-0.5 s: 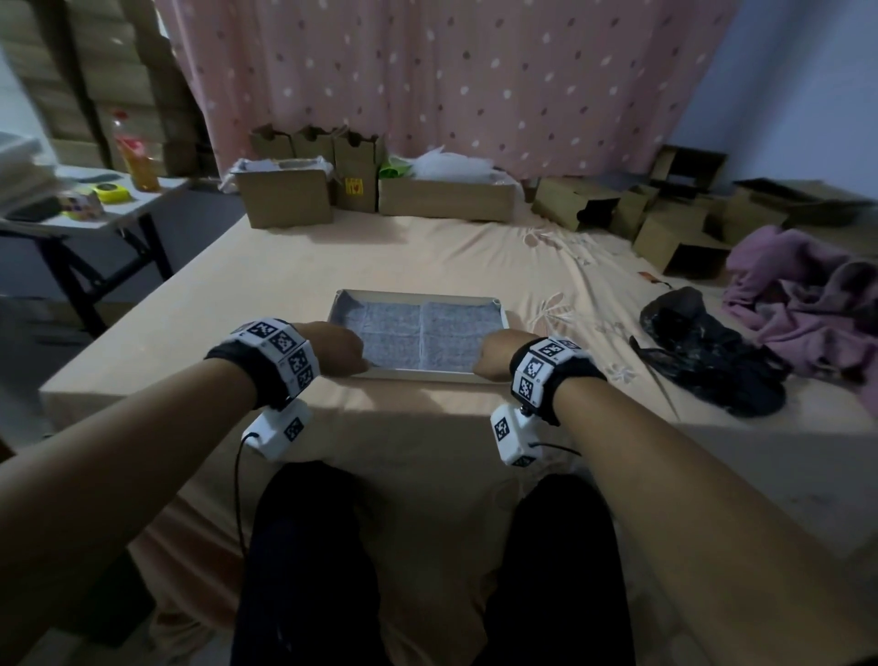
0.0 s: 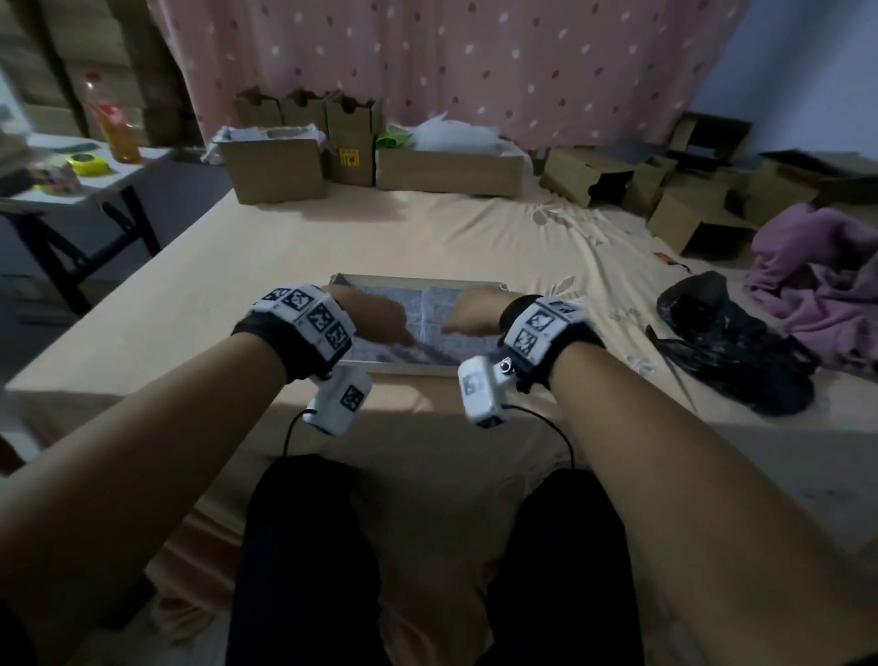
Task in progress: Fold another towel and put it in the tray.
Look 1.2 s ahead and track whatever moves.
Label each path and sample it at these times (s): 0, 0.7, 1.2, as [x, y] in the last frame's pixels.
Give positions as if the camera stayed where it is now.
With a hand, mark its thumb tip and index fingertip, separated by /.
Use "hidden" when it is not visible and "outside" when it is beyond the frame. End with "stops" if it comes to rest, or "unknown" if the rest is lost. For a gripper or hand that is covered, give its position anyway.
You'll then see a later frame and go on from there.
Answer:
left hand: [418, 332]/[390, 339] [364, 280]/[388, 284] [399, 276]/[414, 294]
right hand: [442, 323]/[457, 328] [484, 283]/[467, 296] [454, 279]/[439, 293]

